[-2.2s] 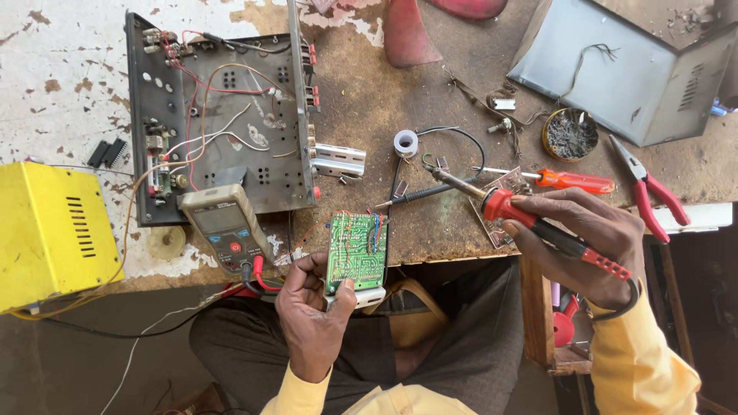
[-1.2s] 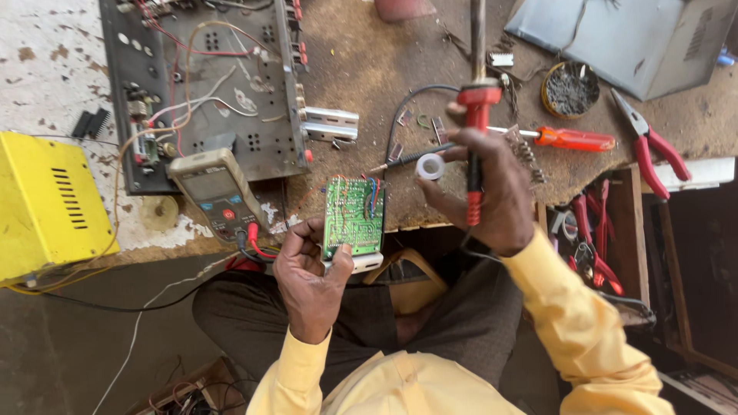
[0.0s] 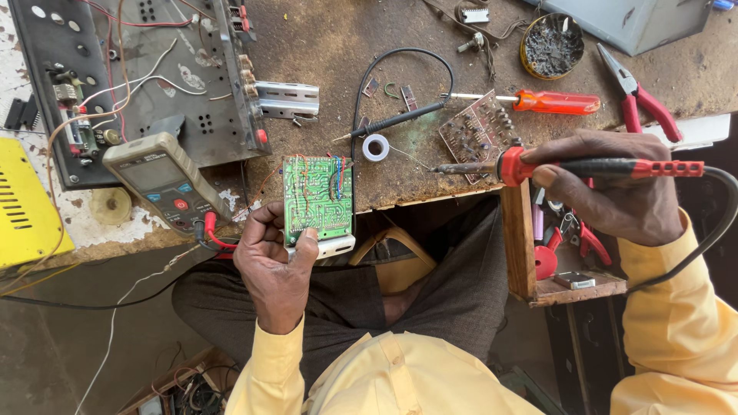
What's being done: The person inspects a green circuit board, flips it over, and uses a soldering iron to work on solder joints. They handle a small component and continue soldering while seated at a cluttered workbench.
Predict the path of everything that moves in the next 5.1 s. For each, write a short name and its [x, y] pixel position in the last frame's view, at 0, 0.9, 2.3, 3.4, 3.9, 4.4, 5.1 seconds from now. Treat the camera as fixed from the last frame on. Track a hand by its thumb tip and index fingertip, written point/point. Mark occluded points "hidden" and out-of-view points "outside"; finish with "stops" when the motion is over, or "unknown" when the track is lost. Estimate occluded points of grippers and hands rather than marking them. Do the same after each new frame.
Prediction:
red-handled soldering iron: [521, 167] [514, 159] [448, 209] [419, 218] [417, 211] [418, 204] [423, 198]
right hand: [540, 172]/[538, 152] [532, 164]/[528, 145] [478, 214]/[465, 196] [442, 227]/[434, 211] [441, 219]/[431, 202] [444, 198]/[426, 190] [448, 191]/[428, 186]

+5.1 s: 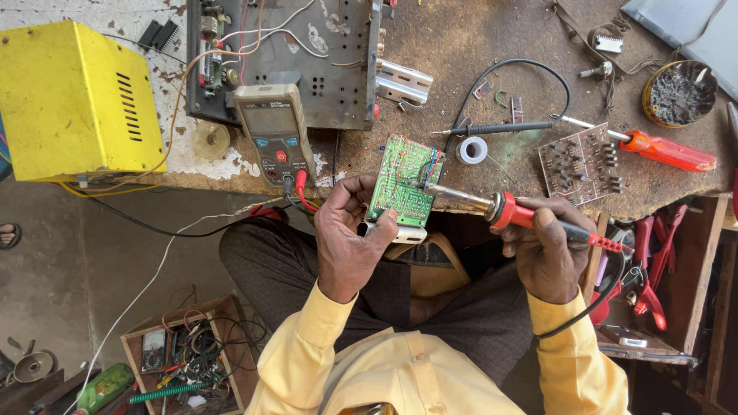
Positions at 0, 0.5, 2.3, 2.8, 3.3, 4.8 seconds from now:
green circuit board with metal heat sink: [405, 186] [406, 186] [410, 222] [406, 229] [404, 229] [389, 155]
red-handled soldering iron: [511, 212] [503, 214] hidden hidden hidden outside
left hand: [394, 215]/[380, 187] [394, 215]/[381, 187] [416, 271]/[394, 218] [416, 282]/[392, 224] [416, 281]/[391, 220] [369, 210]/[375, 210]
right hand: [543, 212]/[519, 201] [535, 208]/[511, 198] [681, 245]/[714, 246] [447, 265]/[451, 259] [439, 269]/[444, 255] [577, 226]/[611, 201]

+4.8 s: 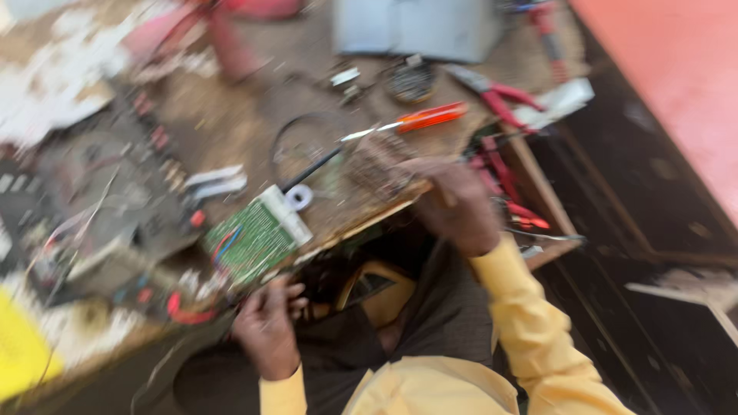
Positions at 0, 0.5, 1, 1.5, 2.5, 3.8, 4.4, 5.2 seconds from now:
brown circuit board with green underside: [381, 165] [397, 153] [391, 258] [366, 313] [355, 308] [370, 308] [368, 308] [361, 305]
left hand: [274, 278]/[284, 274] [332, 287]/[337, 281] [362, 296]/[343, 264] [353, 338]/[329, 308] [387, 337]/[354, 310] [354, 323]/[355, 300] [348, 323]/[358, 293] [380, 342]/[365, 309]
right hand: [411, 197]/[409, 169] [432, 158]/[438, 136] [430, 242]/[433, 233] [414, 294]/[409, 283] [400, 303]/[402, 295] [400, 289]/[401, 268] [399, 289]/[397, 271] [404, 294]/[373, 271]

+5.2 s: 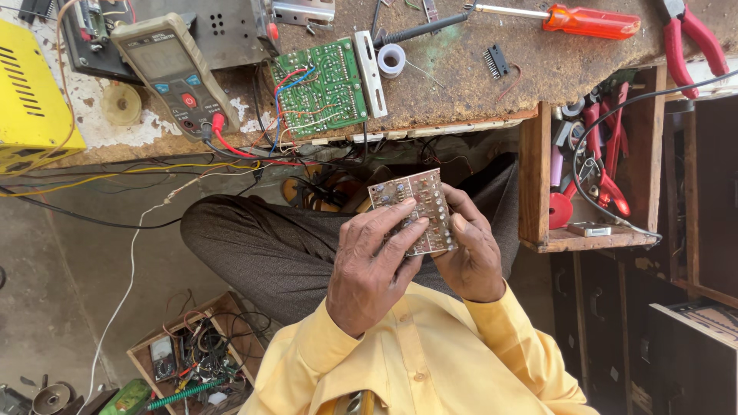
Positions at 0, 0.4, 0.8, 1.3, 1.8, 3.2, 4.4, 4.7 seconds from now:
red-handled soldering iron: hidden hidden hidden hidden hidden [560, 225] [471, 240] [467, 240]
brown circuit board with green underside: [412, 213] [409, 212] [408, 223] [400, 232] [385, 241] [366, 225] [357, 234] [352, 229]
left hand: [416, 256]/[423, 217] [419, 254]/[417, 211] [401, 261]/[398, 207] [359, 246]/[396, 201] [333, 241]/[399, 203] [327, 244]/[361, 200] [322, 262]/[357, 208] [334, 262]/[351, 206]
right hand: [462, 219]/[431, 184] [454, 223]/[431, 186] [409, 241]/[432, 201] [398, 251]/[420, 207] [546, 159]/[556, 120] [576, 250]/[589, 221] [497, 257]/[483, 225] [489, 252]/[470, 233]

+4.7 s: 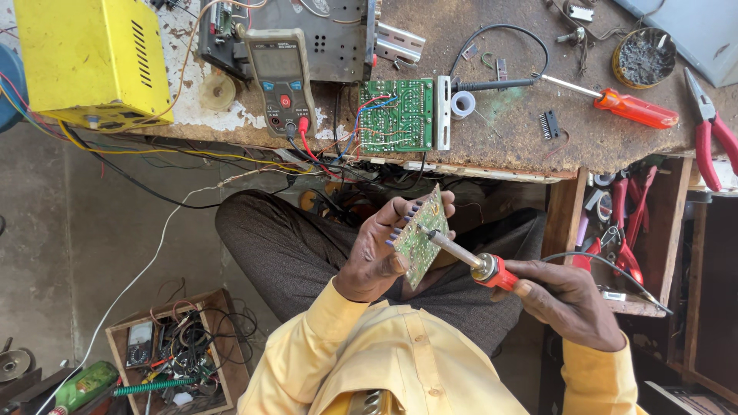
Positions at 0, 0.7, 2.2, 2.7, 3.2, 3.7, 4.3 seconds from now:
red-handled soldering iron: [497, 273] [488, 290] [520, 223] [513, 229] [514, 224] [511, 223] [510, 219]
brown circuit board with green underside: [419, 236] [423, 223] [453, 237] [449, 251] [444, 258] [442, 255] [439, 249]
left hand: [401, 263]/[417, 217] [432, 278]/[417, 216] [454, 257]/[458, 240] [446, 266]/[445, 252] [442, 265]/[439, 257] [425, 241]/[424, 235] [439, 256]/[441, 238]
right hand: [518, 288]/[500, 267] [506, 312]/[494, 280] [476, 258]/[491, 244] [469, 270]/[486, 253] [467, 271]/[488, 256] [467, 267]/[486, 253] [466, 260]/[482, 246]

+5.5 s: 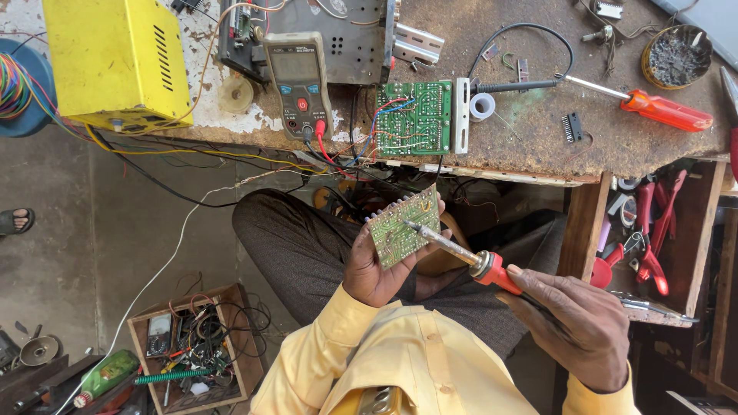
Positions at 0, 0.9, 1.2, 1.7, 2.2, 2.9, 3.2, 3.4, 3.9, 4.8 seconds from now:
red-handled soldering iron: [495, 272] [490, 273] [488, 275] [490, 276] outside hidden hidden hidden hidden hidden
brown circuit board with green underside: [405, 226] [403, 227] [403, 224] [407, 221] [496, 126] [574, 27] stops
tiny electronic component: hidden hidden hidden hidden hidden [469, 254] [467, 270] [451, 276] [444, 262] [443, 243]
left hand: [369, 220]/[416, 195] [369, 225]/[410, 197] [376, 231]/[409, 198] [383, 219]/[411, 196] [519, 110]/[536, 93] [460, 258]/[465, 250] [457, 274]/[457, 264] [445, 280]/[428, 267] [435, 269]/[433, 255] [438, 251]/[437, 250]
right hand: [509, 302]/[520, 266] [506, 305]/[513, 267] [500, 307]/[510, 267] [495, 307]/[507, 269] outside unknown

